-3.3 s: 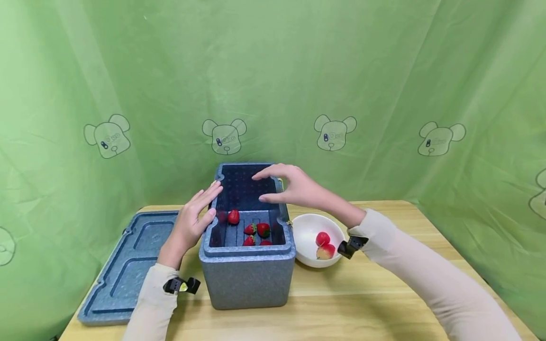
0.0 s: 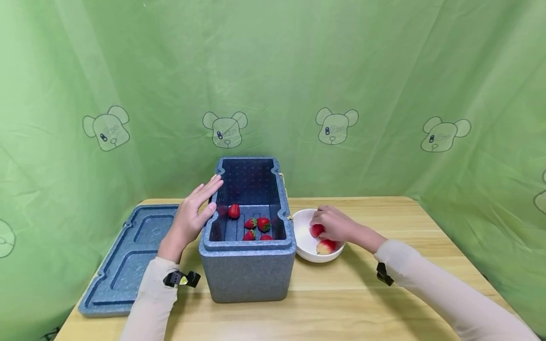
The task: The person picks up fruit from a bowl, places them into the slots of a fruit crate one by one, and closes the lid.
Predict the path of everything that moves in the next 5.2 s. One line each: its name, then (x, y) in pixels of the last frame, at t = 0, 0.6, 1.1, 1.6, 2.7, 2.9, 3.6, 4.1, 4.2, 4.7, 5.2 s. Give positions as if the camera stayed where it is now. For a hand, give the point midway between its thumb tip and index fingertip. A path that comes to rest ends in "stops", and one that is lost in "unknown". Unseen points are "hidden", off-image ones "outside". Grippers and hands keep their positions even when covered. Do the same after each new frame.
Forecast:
red strawberry: (317, 230) (311, 230) (307, 221) (309, 207) (294, 174) (286, 173) (252, 191) (246, 199) (245, 200) (238, 230) (238, 230)
right hand: (328, 232) (321, 230) (319, 221) (322, 207) (308, 176) (300, 175) (266, 191) (259, 201) (258, 201) (253, 200) (260, 198)

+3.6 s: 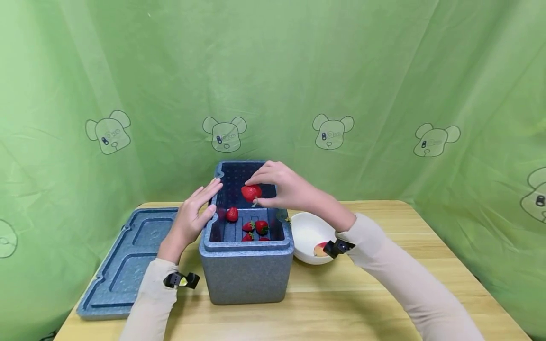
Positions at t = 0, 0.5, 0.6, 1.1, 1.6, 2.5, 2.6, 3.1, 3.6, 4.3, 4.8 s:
red strawberry: (252, 192) (245, 201) (245, 202) (238, 231) stops
right hand: (265, 193) (258, 202) (257, 203) (252, 202) (259, 200) (298, 188) (301, 188) (314, 202) (324, 222) (328, 240) (329, 242)

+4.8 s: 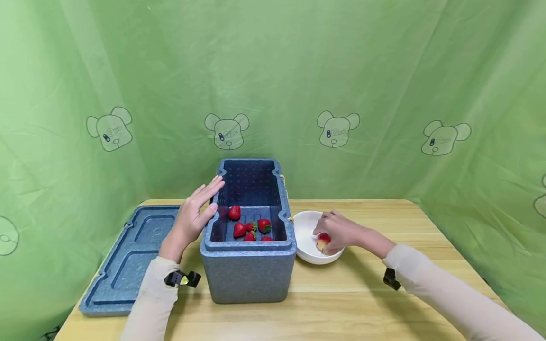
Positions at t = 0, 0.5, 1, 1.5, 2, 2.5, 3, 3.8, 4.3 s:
red and yellow strawberry: (323, 242) (320, 238) (319, 237) (313, 237) (310, 228) (313, 214) (314, 194) (298, 172) (275, 172)
right hand: (333, 242) (329, 239) (331, 237) (325, 237) (320, 229) (323, 215) (324, 196) (309, 174) (286, 172)

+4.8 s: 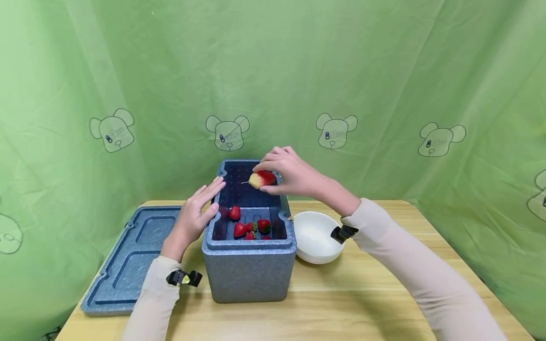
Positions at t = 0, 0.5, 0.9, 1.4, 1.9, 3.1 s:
red and yellow strawberry: hidden (256, 182) (255, 186) (248, 229) stops

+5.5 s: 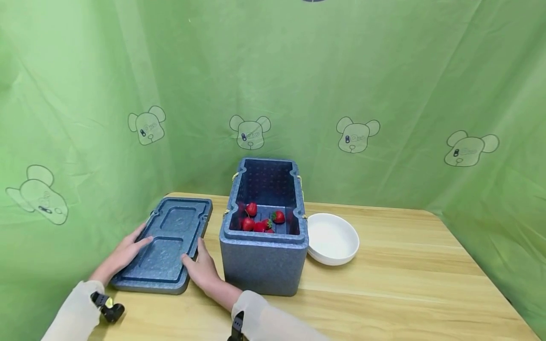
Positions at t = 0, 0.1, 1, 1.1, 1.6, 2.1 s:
blue-gray foam crate lid: (167, 239) (167, 238) (167, 206) (166, 201) (170, 162) (206, 120)
left hand: (165, 228) (165, 228) (153, 203) (150, 198) (152, 164) (179, 125)
right hand: (207, 242) (207, 243) (207, 221) (206, 217) (214, 186) (255, 149)

